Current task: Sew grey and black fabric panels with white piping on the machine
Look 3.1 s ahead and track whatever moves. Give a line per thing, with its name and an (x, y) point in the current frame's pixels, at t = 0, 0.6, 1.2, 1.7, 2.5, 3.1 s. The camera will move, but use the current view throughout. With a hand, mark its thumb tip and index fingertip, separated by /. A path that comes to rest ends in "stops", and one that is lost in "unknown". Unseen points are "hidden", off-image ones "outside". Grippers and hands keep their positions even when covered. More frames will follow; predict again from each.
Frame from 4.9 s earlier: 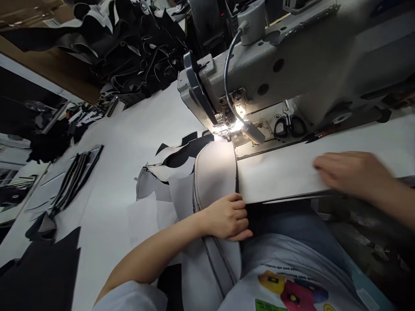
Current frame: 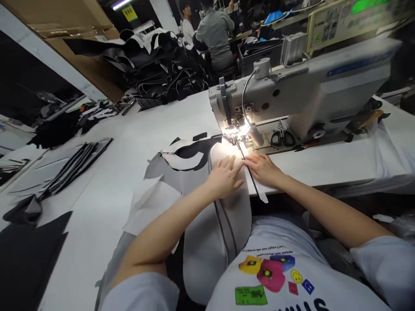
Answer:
grey and black fabric panel assembly: (201, 207) (206, 190) (207, 174) (213, 187) (219, 190) (218, 189)
white piping strip with black edge: (253, 175) (253, 182) (245, 193) (241, 174) hidden hidden
left hand: (237, 181)/(238, 165) (247, 224)/(245, 223) (239, 210)/(222, 212) (230, 158)/(233, 147) (233, 154)/(234, 148) (229, 156)/(230, 152)
right hand: (251, 169)/(242, 165) (252, 170)/(242, 168) (239, 191)/(235, 166) (237, 183)/(235, 164) (239, 184)/(236, 165) (245, 203)/(241, 185)

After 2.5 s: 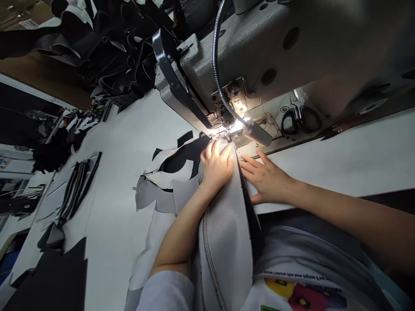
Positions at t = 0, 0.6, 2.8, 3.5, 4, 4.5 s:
grey and black fabric panel assembly: (217, 216) (217, 213) (209, 197) (201, 187) (197, 184) (196, 180)
left hand: (230, 155)/(230, 145) (226, 159)/(226, 152) unknown
right hand: (244, 196)/(236, 170) (256, 220)/(246, 199) (238, 170)/(234, 172) unknown

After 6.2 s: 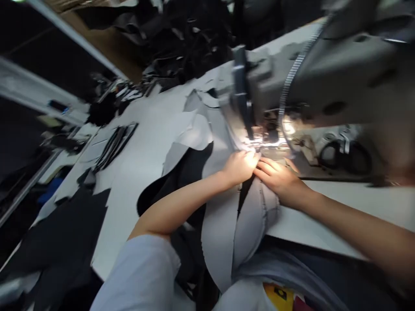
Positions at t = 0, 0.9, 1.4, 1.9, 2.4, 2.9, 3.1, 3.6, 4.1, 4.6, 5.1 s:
grey and black fabric panel assembly: (207, 173) (210, 150) (199, 183) (205, 167) (207, 160) (204, 169) (202, 175) (206, 154) (206, 158) stops
left hand: (254, 162)/(257, 158) (256, 169)/(258, 176) (246, 161)/(244, 163) (251, 168)/(245, 172) (255, 157)/(244, 160) (244, 162)/(250, 163) (236, 160)/(243, 161) (241, 156)/(241, 162) (254, 170)/(257, 166) (250, 162)/(250, 163) (253, 164)/(253, 166)

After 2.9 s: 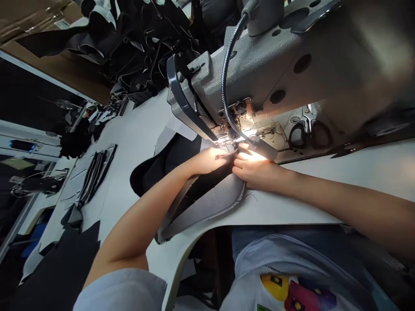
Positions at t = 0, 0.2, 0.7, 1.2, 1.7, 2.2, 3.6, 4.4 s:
grey and black fabric panel assembly: (185, 177) (184, 184) (184, 162) (186, 166) (185, 168) (186, 168) (180, 166) (183, 166)
left hand: (223, 161)/(230, 160) (214, 160)/(224, 160) (218, 156)/(221, 162) (235, 166)/(238, 162) (229, 159)/(230, 160) (232, 161)/(235, 162) (233, 164)/(239, 155) (234, 166)/(238, 157)
right hand: (244, 175)/(241, 174) (242, 175)/(243, 181) (239, 189)/(239, 183) (236, 180)/(235, 180) (237, 173)/(235, 174) (239, 170)/(238, 171) (234, 191)/(232, 184) (244, 184)/(243, 188)

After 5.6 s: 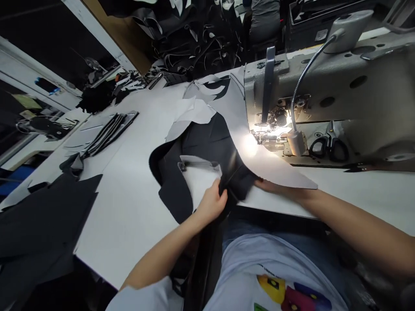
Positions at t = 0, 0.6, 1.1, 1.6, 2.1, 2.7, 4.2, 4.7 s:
grey and black fabric panel assembly: (207, 147) (210, 147) (211, 141) (213, 146) (213, 148) (212, 146) (209, 135) (209, 131)
left hand: (225, 189)/(226, 184) (248, 175)/(257, 169) (245, 158)/(252, 157) (245, 164)/(248, 166) (241, 163)/(251, 161) (244, 160)/(255, 154) (253, 154)/(254, 156) (255, 140)/(255, 144)
right hand: (252, 177)/(247, 170) (239, 190)/(230, 187) (251, 199)/(241, 196) (248, 195)/(242, 193) (255, 190)/(246, 188) (259, 189)/(251, 185) (264, 170)/(256, 164) (262, 162)/(259, 154)

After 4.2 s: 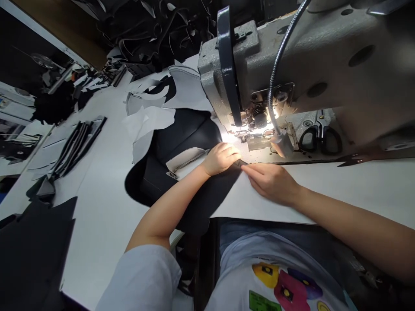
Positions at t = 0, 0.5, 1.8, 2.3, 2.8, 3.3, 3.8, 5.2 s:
grey and black fabric panel assembly: (182, 143) (183, 136) (175, 131) (150, 179) (151, 181) (176, 182) (180, 180) (190, 165)
left hand: (238, 157)/(240, 158) (238, 139)/(240, 142) (221, 125)/(211, 127) (150, 164)/(152, 180) (193, 144)/(181, 158) (208, 175)/(219, 180) (224, 164)/(229, 159) (232, 139)/(232, 144)
right hand: (251, 175)/(242, 169) (249, 164)/(245, 154) (252, 163)/(244, 160) (254, 169)/(247, 164) (254, 169)/(247, 163) (231, 170)/(222, 161) (240, 175)/(235, 172) (248, 153)/(244, 149)

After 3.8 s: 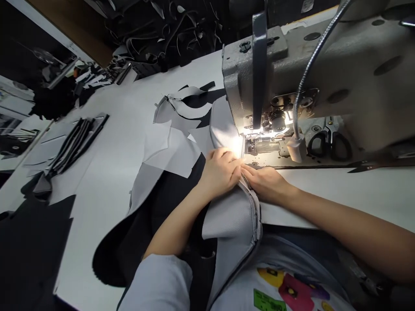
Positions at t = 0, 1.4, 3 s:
grey and black fabric panel assembly: (188, 181) (197, 167) hidden
left hand: (234, 167)/(238, 162) (240, 142)/(239, 146) unknown
right hand: (248, 178)/(243, 175) (257, 156)/(251, 151) (278, 234)/(281, 231)

